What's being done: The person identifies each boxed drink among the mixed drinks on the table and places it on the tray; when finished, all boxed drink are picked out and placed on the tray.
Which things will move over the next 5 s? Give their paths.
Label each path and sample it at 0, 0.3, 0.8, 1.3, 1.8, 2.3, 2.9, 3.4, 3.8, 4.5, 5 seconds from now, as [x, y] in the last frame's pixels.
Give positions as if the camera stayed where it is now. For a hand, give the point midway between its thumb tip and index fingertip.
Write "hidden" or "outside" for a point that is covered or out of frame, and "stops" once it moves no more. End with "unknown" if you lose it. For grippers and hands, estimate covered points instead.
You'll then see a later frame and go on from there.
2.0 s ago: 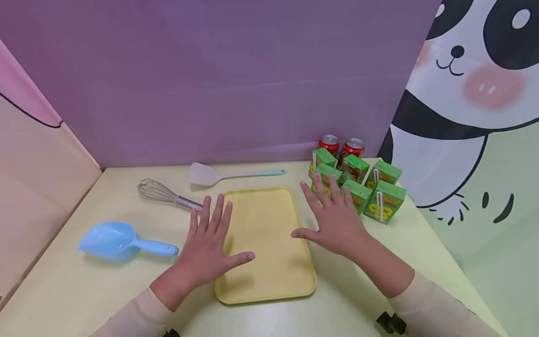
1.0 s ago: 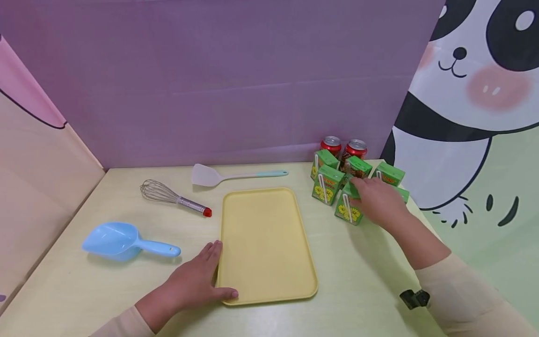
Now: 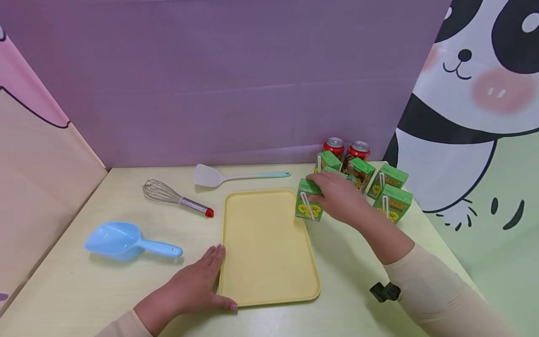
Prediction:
green chrysanthemum tea carton: [310, 200] [287, 194] [258, 193] [244, 193] stops
green chrysanthemum tea carton: [329, 186] [329, 186] [329, 186] [329, 186] [329, 186] [329, 186] [329, 187] [329, 187] [317, 181] [286, 188] [281, 192]
right hand: [317, 189] [295, 184] [266, 182] [251, 182] [254, 179] [306, 166] [342, 173] [340, 177] [329, 172] [297, 178] [292, 182]

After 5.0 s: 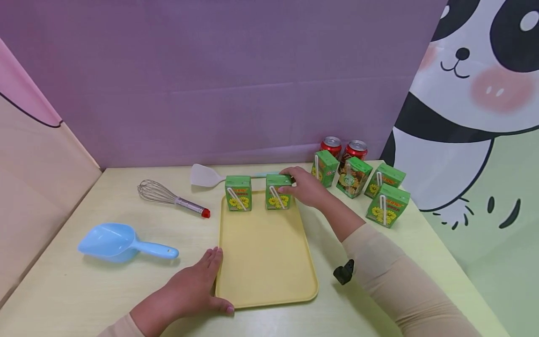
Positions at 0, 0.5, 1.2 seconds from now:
right hand: [290, 181] [299, 168] [332, 156]

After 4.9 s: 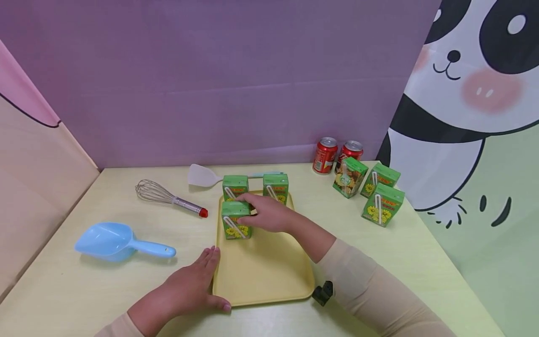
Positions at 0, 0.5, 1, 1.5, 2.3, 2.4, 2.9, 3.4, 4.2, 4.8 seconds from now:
green chrysanthemum tea carton: [383, 204] [383, 204] [383, 204] [383, 204] [383, 204] [380, 202] [350, 195] [314, 200] [278, 216] [278, 217]
right hand: [247, 210] [261, 196] [334, 168] [393, 173] [386, 193] [383, 191] [354, 184] [319, 190] [285, 208] [287, 204]

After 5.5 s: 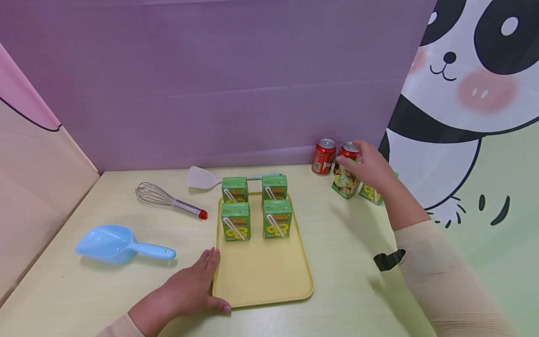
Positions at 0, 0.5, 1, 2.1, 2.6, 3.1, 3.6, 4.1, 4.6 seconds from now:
green drink carton with brown picture: [346, 182] [345, 178] [338, 184] [334, 208] [315, 227] [276, 250] [245, 256] [237, 257] [237, 258]
right hand: [352, 151] [352, 166] [348, 174] [341, 198] [321, 217] [283, 238] [253, 245] [245, 246] [268, 226]

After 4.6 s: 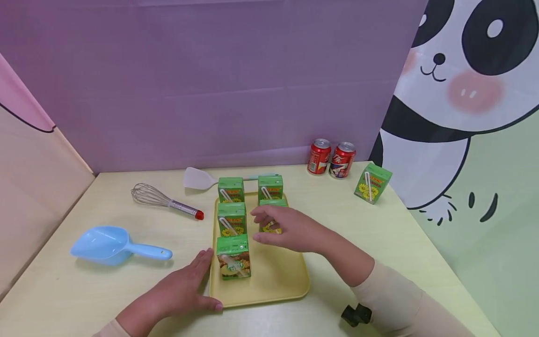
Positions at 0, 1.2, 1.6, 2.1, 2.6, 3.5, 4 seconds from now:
green chrysanthemum tea carton: [372, 183] [372, 183] [372, 183] [373, 183] [357, 185] [318, 209] [299, 236]
right hand: [264, 224] [378, 160] [386, 167] [383, 176] [366, 178] [327, 201] [308, 228]

